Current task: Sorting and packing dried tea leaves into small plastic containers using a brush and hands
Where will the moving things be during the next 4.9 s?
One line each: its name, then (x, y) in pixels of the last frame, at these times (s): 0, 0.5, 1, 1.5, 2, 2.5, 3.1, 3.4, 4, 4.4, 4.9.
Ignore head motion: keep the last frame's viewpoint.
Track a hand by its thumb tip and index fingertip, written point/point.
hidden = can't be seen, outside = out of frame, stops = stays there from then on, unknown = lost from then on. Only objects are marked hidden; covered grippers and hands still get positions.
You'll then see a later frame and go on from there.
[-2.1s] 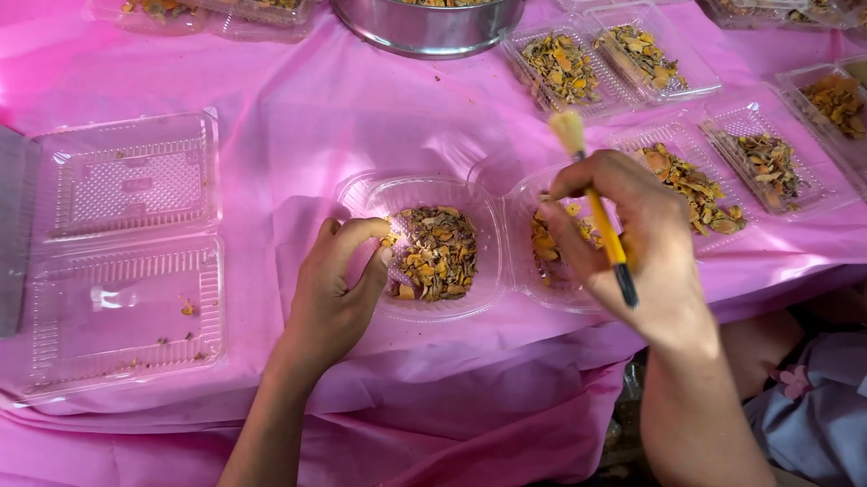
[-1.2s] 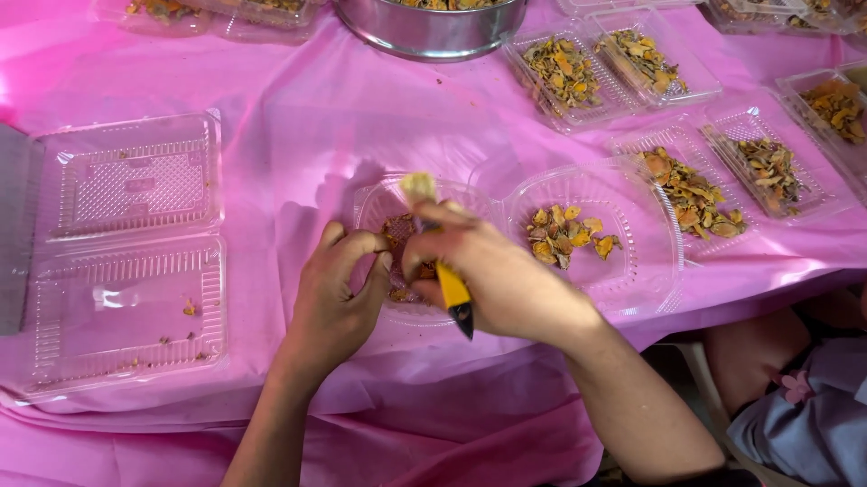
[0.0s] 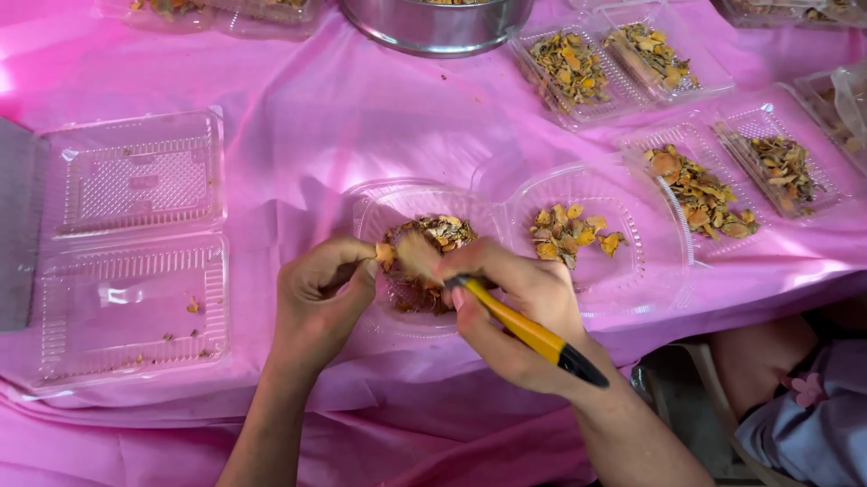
yellow-handled paintbrush: (494, 306) (465, 314) (446, 271) (442, 269) (434, 266) (449, 327) (452, 341) (455, 272) (443, 281) (640, 239) (450, 286)
small orange dried leaf piece: (385, 252) (377, 257) (381, 253) (387, 252) (380, 253) (367, 266) (371, 251) (380, 255) (393, 257) hidden hidden
left hand: (373, 265)/(384, 274) (378, 264)/(390, 270) (376, 259)/(382, 272) (381, 267)/(392, 262) (373, 270)/(383, 271) (367, 267)/(365, 284) (363, 254)/(368, 270) (369, 258)/(374, 264) (390, 271)/(402, 266) (374, 256)/(384, 250) (369, 260)/(378, 262)
right hand: (463, 291)/(442, 276) (442, 313)/(419, 286) (404, 258)/(391, 241) (393, 258)/(390, 267) (386, 255)/(388, 269) (410, 311)/(402, 304) (411, 310)/(399, 309) (404, 252)/(398, 241) (399, 265)/(401, 272) (595, 209)/(573, 207) (491, 288)/(430, 303)

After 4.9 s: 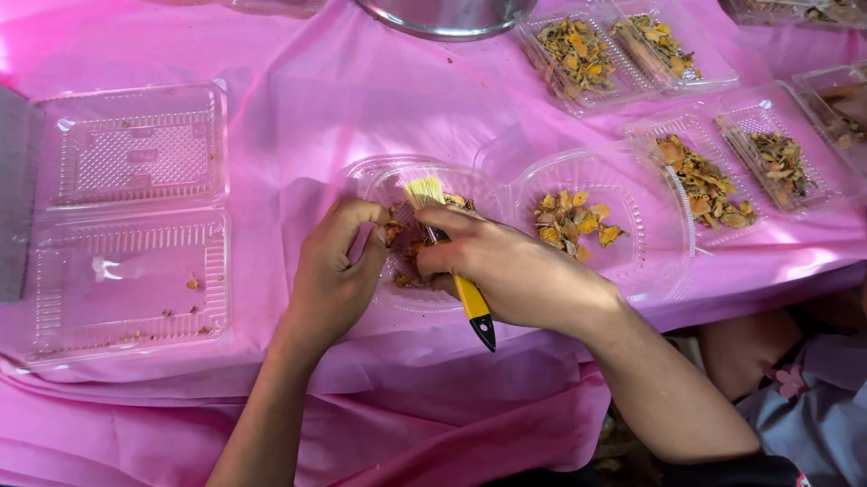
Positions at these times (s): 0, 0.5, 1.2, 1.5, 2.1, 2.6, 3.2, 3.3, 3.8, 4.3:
yellow-handled paintbrush: (454, 265) (479, 242) (471, 297) (461, 310) (435, 269) (453, 266) (447, 263) (446, 266) (485, 284) (452, 320)
small yellow-brown dried leaf piece: hidden (414, 241) (389, 242) (379, 242) (385, 243) (392, 250) (388, 245) (387, 246) (374, 246) (365, 237)
left hand: (373, 237)/(382, 240) (404, 253)/(408, 244) (378, 250)/(379, 266) (377, 250)/(379, 267) (383, 251)/(385, 267) (391, 257)/(407, 258) (393, 257)/(396, 264) (391, 259)/(395, 265) (369, 260)/(372, 270) (362, 241)/(362, 262)
right hand: (495, 268)/(433, 282) (425, 242)/(425, 238) (440, 281)/(431, 260) (434, 297)/(419, 285) (395, 244)/(387, 235) (414, 253)/(399, 265) (412, 261)/(392, 262) (409, 261)/(386, 262) (451, 263)/(442, 217) (416, 292)/(395, 283)

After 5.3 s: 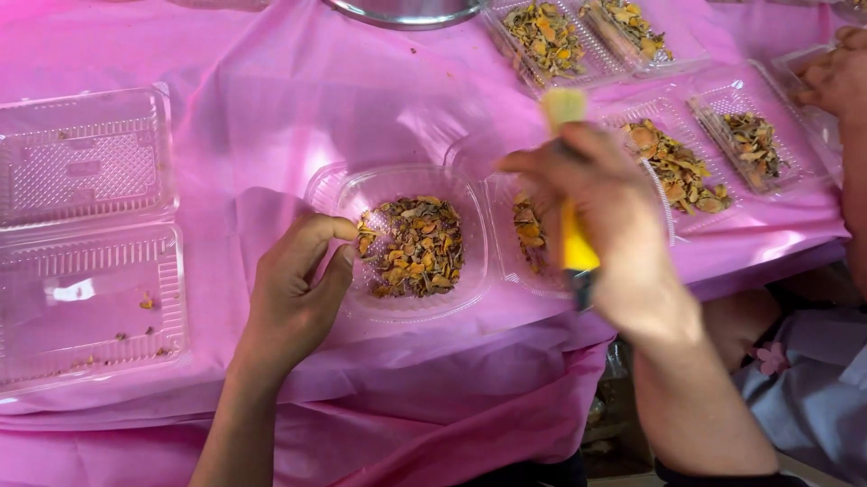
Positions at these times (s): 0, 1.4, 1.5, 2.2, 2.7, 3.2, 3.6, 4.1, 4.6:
yellow-handled paintbrush: (573, 206) (445, 249) (461, 274) (475, 309) (481, 308) (519, 269) (471, 254) (482, 259) (528, 305)
yellow dried leaf flake: hidden (352, 253) (352, 251) (347, 230) (382, 222) (406, 227) (420, 254) (425, 258) (394, 245)
left hand: (348, 249)/(360, 248) (338, 266)/(336, 273) (337, 264)/(332, 279) (332, 247)/(334, 269) (383, 241)/(348, 272) (389, 245)/(388, 272) (403, 250)/(385, 294) (411, 282)/(419, 294) (387, 269)/(377, 287)
right hand: (532, 205)/(499, 164) (420, 235)/(378, 222) (431, 269)/(433, 227) (446, 297)/(438, 264) (458, 304)/(441, 265) (501, 259)/(466, 239) (455, 255)/(427, 236) (430, 265)/(431, 249) (500, 295)/(490, 257)

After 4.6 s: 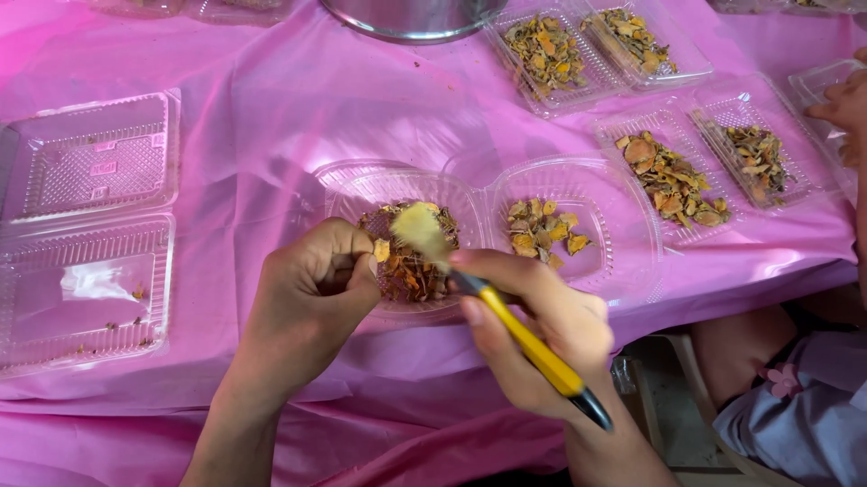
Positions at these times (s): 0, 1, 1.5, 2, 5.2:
yellow-handled paintbrush: (499, 311) (492, 328) (504, 273) (666, 237) outside
yellow dried leaf flake: (381, 250) (370, 251) (394, 262) hidden hidden
left hand: (373, 274)/(362, 290) (363, 267)/(347, 292) (386, 282)/(382, 300) (373, 357)/(377, 330) outside
right hand: (472, 301)/(465, 265) (461, 317)/(438, 290) (466, 263)/(440, 235) (632, 212)/(613, 194) outside

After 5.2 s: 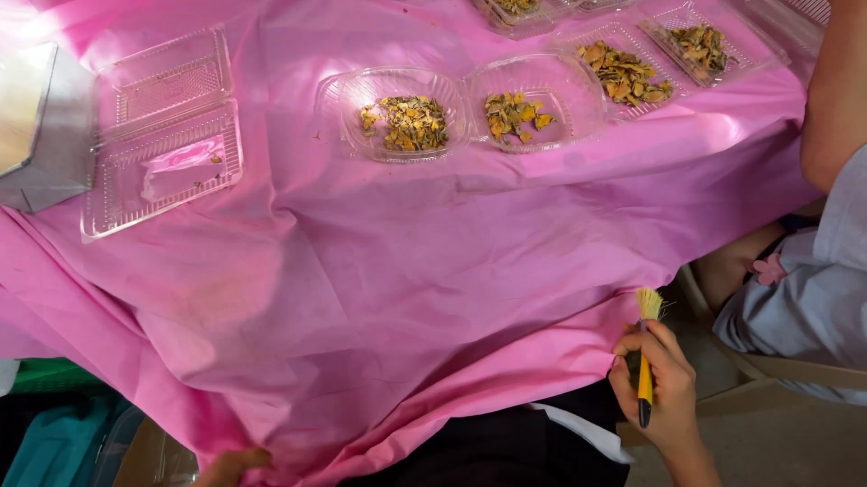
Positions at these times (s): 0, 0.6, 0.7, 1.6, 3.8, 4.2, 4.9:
yellow-handled paintbrush: (646, 358) (638, 377) (635, 379) (654, 351) (646, 11) (466, 58) (460, 53)
pink tablecloth: (400, 250) (405, 262) (405, 265) (410, 252) (400, 190) stops
left hand: (268, 459)/(267, 464) (302, 371)/(259, 281) (257, 370)/(261, 291) (225, 337)/(214, 277) (383, 51)/(395, 69) (379, 118)/(373, 128) (378, 126)/(362, 130)
right hand: (621, 358)/(618, 358) (614, 376)/(613, 379) (612, 378)/(611, 382) (632, 355)/(631, 355) (650, 29)/(627, 31) (462, 100)/(424, 70) (428, 46)/(420, 60)

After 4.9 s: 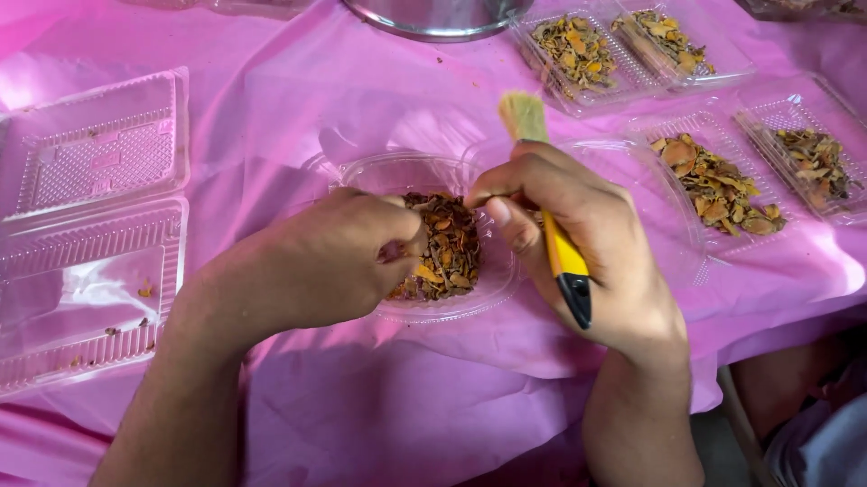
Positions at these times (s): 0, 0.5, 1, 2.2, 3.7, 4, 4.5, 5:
yellow-handled paintbrush: (549, 214) (552, 223) (536, 225) (509, 212) (529, 287) (579, 247) (484, 195) (497, 203)
long orange dried leaf piece: hidden hidden hidden (458, 201) (387, 161) (383, 165) (426, 215) (421, 210)
left hand: (393, 256)/(369, 271) (396, 255)/(375, 265) (374, 265)/(369, 267) (423, 228)/(433, 239) (364, 211)/(346, 211) (368, 200)/(352, 217) (407, 219)/(412, 241) (414, 225)/(426, 234)
right hand: (498, 203)/(474, 201) (500, 215)/(480, 213) (483, 219)/(470, 216) (451, 207)/(448, 226) (502, 244)/(486, 224) (553, 205)/(533, 191) (448, 211)/(431, 202) (432, 222)/(437, 210)

